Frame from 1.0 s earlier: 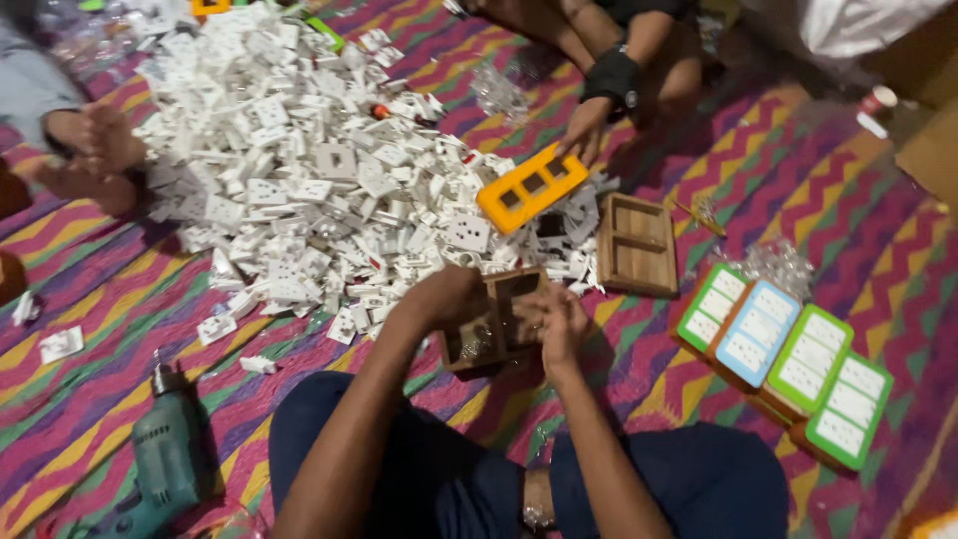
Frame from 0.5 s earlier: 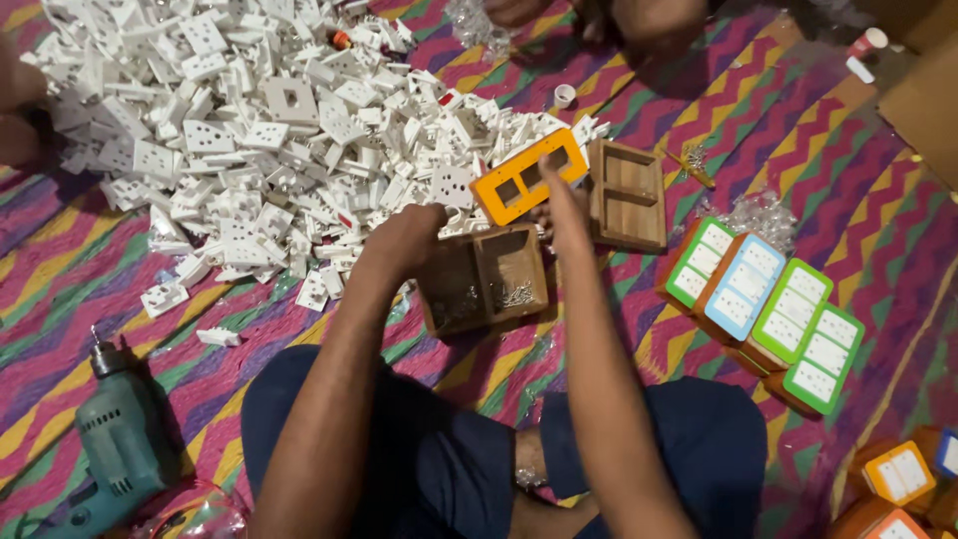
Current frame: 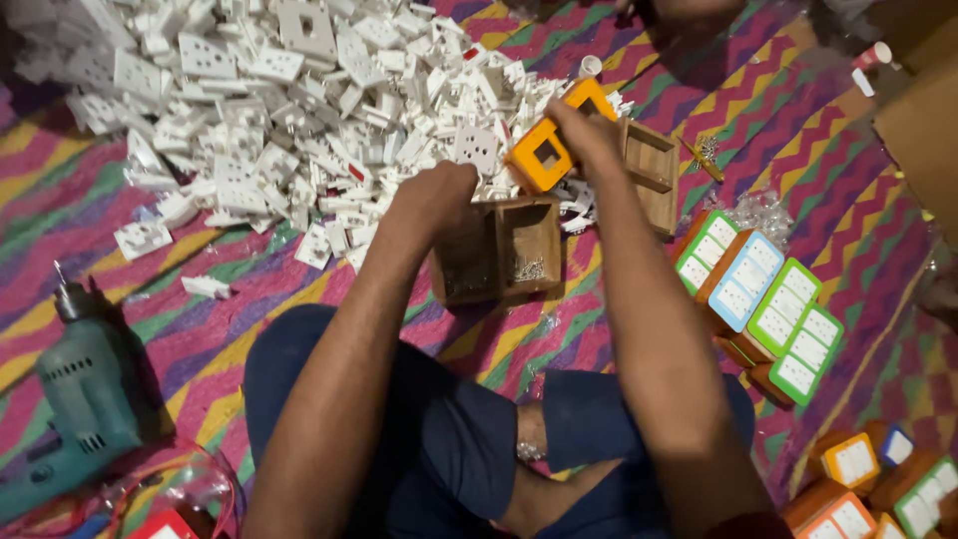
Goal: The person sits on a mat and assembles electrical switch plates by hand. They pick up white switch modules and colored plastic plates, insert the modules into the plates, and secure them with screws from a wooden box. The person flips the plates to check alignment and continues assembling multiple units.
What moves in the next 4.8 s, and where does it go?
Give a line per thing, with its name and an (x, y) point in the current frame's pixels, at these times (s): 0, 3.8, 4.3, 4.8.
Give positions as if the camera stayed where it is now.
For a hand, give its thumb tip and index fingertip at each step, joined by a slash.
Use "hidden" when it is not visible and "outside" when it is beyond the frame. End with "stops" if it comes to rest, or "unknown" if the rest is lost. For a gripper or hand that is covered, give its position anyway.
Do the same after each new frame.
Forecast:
orange-faced wooden switch box: (560, 136) (574, 301) stops
white switch modules: hidden (421, 177) (325, 193) (203, 212)
left hand: (466, 204)/(460, 191) (504, 85)/(494, 65) (502, 82)/(495, 69) (495, 75)/(479, 56)
right hand: (549, 97)/(563, 115) (387, 173)/(388, 163) unknown

